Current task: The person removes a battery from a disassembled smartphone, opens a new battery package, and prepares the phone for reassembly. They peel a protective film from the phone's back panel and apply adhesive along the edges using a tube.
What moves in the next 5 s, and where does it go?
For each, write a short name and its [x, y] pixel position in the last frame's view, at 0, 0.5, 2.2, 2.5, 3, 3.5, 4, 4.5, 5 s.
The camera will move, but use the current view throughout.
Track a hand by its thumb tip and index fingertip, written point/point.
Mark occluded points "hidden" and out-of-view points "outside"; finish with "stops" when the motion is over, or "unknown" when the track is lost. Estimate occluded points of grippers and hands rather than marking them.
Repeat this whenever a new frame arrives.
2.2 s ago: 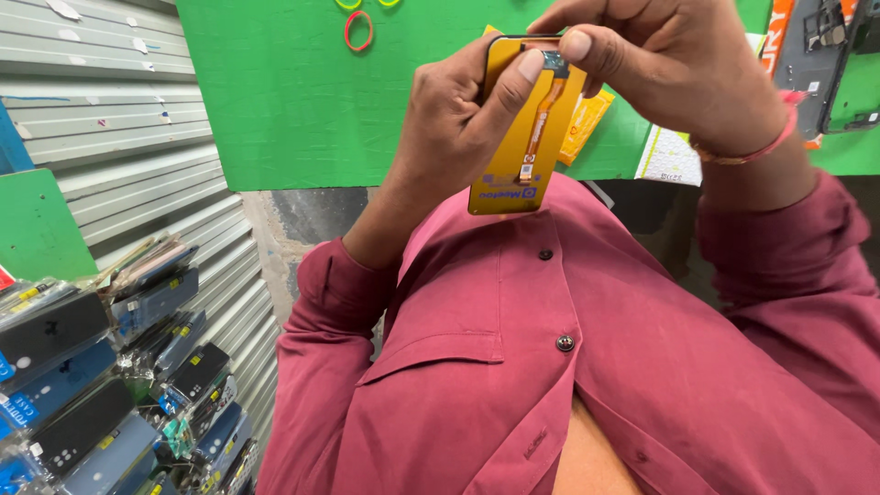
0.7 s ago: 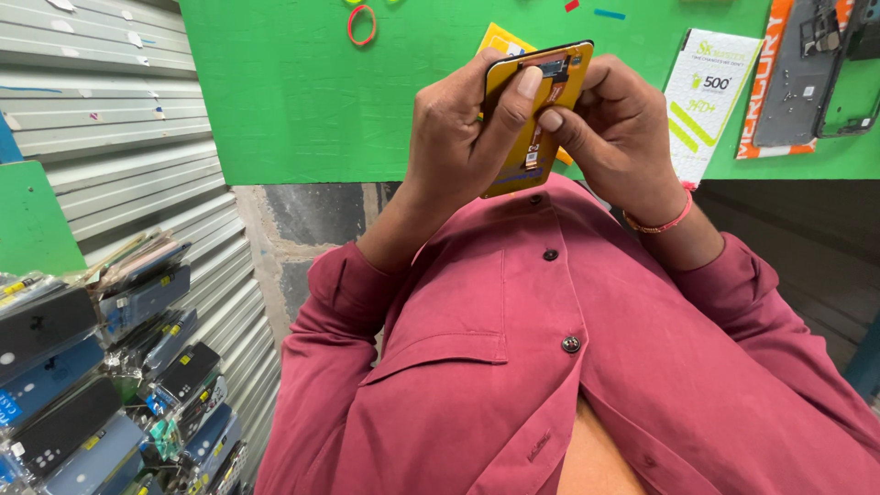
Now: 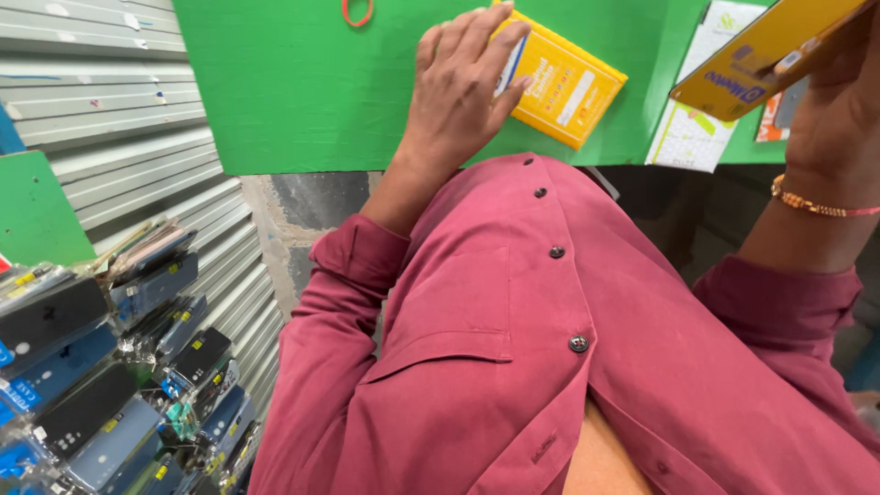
yellow-backed replacement phone screen: [777, 48] [781, 77] [740, 75] stops
yellow Meetoo packet: [547, 77] [538, 50] [515, 63] [515, 63] [515, 63] [515, 63] [515, 63] [515, 63] hidden
disassembled smartphone chassis: hidden hidden outside [527, 3] [557, 66] [550, 61] [567, 73] [533, 45] [522, 69]
left hand: [524, 81]/[520, 23] [500, 61]/[542, 46] [499, 58]/[505, 19] outside [549, 58]/outside [538, 51]/outside [472, 46]/outside [511, 24]/[520, 7] [432, 28]/[519, 7]
right hand: [878, 48]/[844, 36] [825, 71]/[825, 74] outside [543, 63]/[557, 12] [594, 1]/outside [605, 10]/outside [606, 70]/[560, 73] [615, 52]/[593, 39] [581, 80]/[553, 68]

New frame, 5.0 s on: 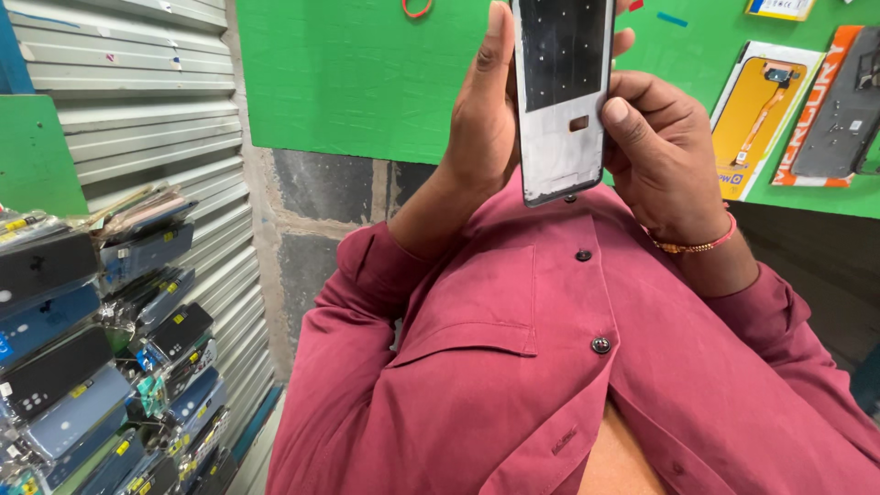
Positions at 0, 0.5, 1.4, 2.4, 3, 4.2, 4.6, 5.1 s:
disassembled smartphone chassis: [562, 85] [548, 83] [533, 97] [535, 100] [531, 98] [714, 36] [775, 68] [784, 65]
left hand: [485, 35]/[569, 28] [467, 15]/[569, 31] [482, 31]/[571, 50] [488, 34]/[574, 48] [466, 26]/[570, 39] outside outside [833, 0]/outside
right hand: [617, 103]/[591, 89] [624, 100]/[588, 95] [621, 123]/[586, 125] [619, 123]/[586, 124] [616, 120]/[583, 118] outside/[875, 152] [833, 186]/[822, 177] [783, 148]/[772, 152]

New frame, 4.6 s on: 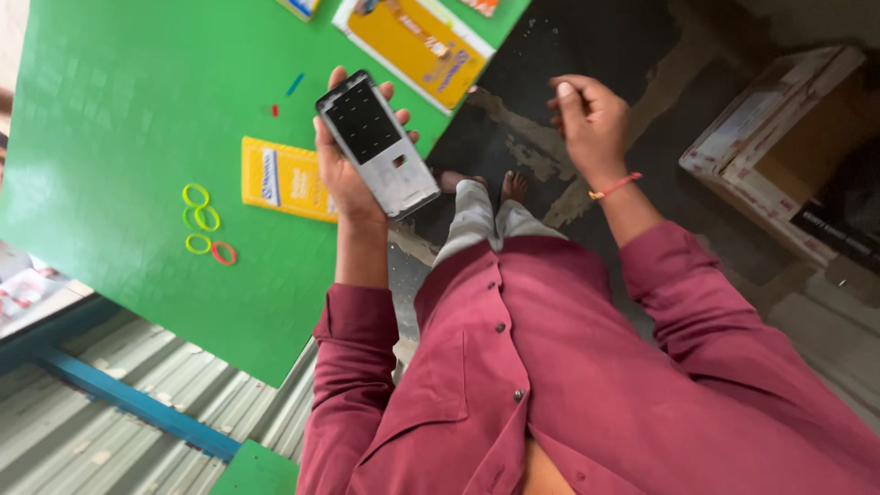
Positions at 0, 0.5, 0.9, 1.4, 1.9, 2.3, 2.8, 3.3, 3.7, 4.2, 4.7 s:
disassembled smartphone chassis: [378, 146] [407, 99] [415, 88] [431, 83] [471, 292] [399, 385] [262, 435] [246, 438] [258, 423] [293, 369] [299, 349]
small metal scraper blade: hidden hidden hidden hidden hidden [513, 334] [225, 407] [150, 441] [159, 423] [143, 434] [132, 442]
left hand: [313, 119]/[338, 71] [361, 65]/[371, 31] [376, 46]/[385, 14] [373, 36]/outside [417, 246]/[460, 212] [326, 362]/[372, 304] [163, 433]/[202, 359] [153, 441]/[188, 361] [166, 428]/[197, 347] [202, 375]/[234, 300] [202, 356]/[232, 290]
right hand: [564, 88]/[554, 86] [553, 38]/[554, 44] unknown

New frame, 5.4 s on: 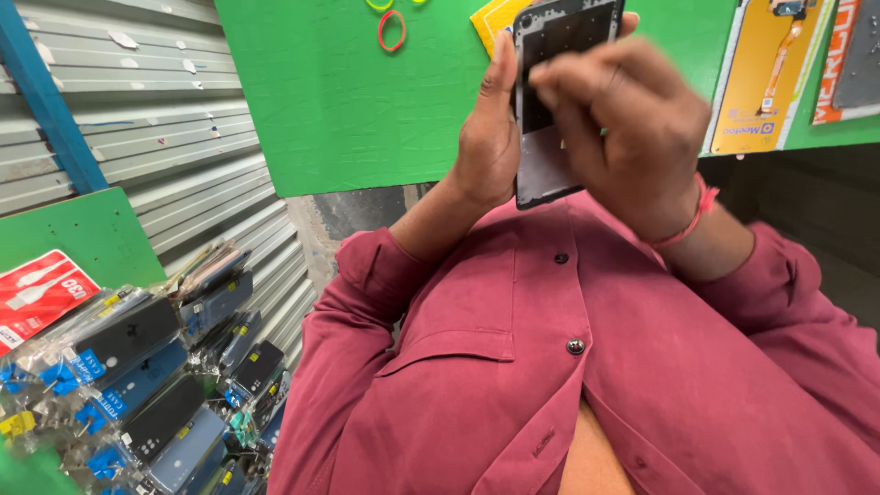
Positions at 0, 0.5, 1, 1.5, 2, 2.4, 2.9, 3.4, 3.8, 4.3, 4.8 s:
disassembled smartphone chassis: [558, 102] [548, 91] [538, 84] [532, 86] [533, 80] stops
small metal scraper blade: [528, 85] [515, 71] [506, 105] [497, 148] [499, 151] [500, 148] [504, 149] [498, 135] [510, 143] [500, 143] [497, 161]
left hand: [490, 48]/[562, 36] [474, 14]/[561, 27] [465, 19]/[553, 37] [460, 25]/[535, 47] [457, 23]/[549, 29] [463, 24]/[539, 43] [451, 30]/[526, 41] [472, 36]/[525, 50] [462, 29]/[528, 46] stops
right hand: [554, 80]/[554, 75] [549, 88]/[544, 81] [539, 107]/[527, 103] [531, 134]/[514, 134] [530, 137]/[514, 134] [528, 138]/[516, 137] [533, 135]/[527, 135] [526, 134]/[515, 130] [534, 135]/[526, 132] [521, 139]/[517, 132] [521, 150]/[517, 148]

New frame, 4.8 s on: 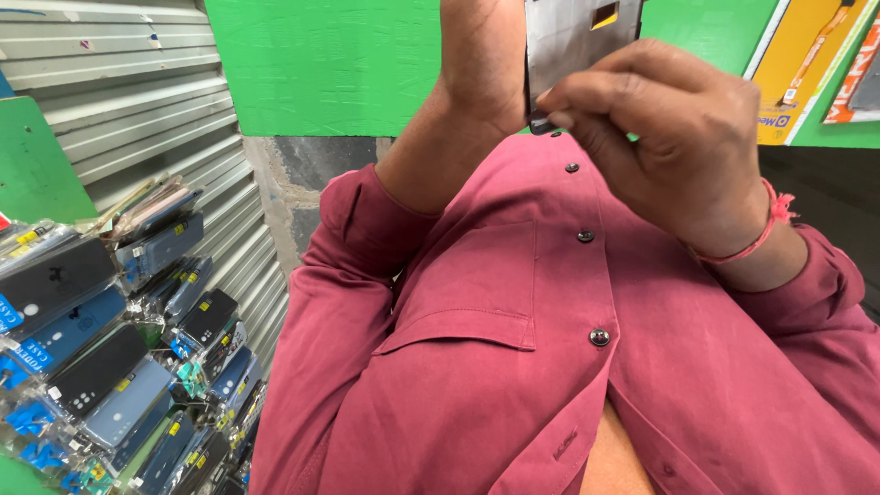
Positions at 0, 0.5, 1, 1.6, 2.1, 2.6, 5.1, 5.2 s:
small metal scraper blade: [539, 114] [546, 98] [546, 93] [541, 102] [544, 110] [547, 103] [538, 107] [538, 108]

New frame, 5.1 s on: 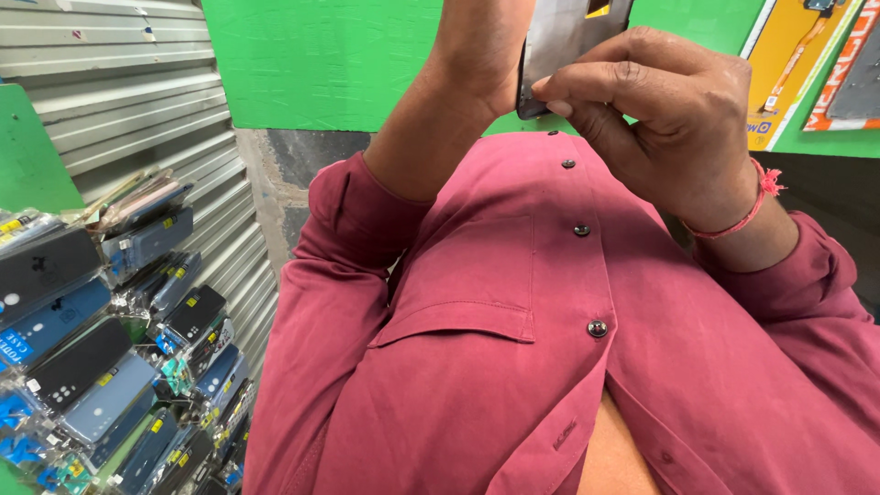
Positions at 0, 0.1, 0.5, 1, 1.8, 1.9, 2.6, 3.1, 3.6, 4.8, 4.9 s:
disassembled smartphone chassis: hidden hidden [569, 18] [591, 50] outside [620, 2] outside outside outside outside [642, 19]
small metal scraper blade: [532, 100] [532, 101] [526, 110] [594, 65] outside [708, 0] [589, 15] outside [547, 22] [559, 37] outside
right hand: [561, 93]/[556, 93] [561, 92]/[555, 94] [576, 108]/[550, 106] outside outside/[706, 0] outside [631, 30]/[636, 13] [572, 10]/outside [569, 22]/[571, 5] [585, 25]/[585, 20] [598, 10]/[594, 1]

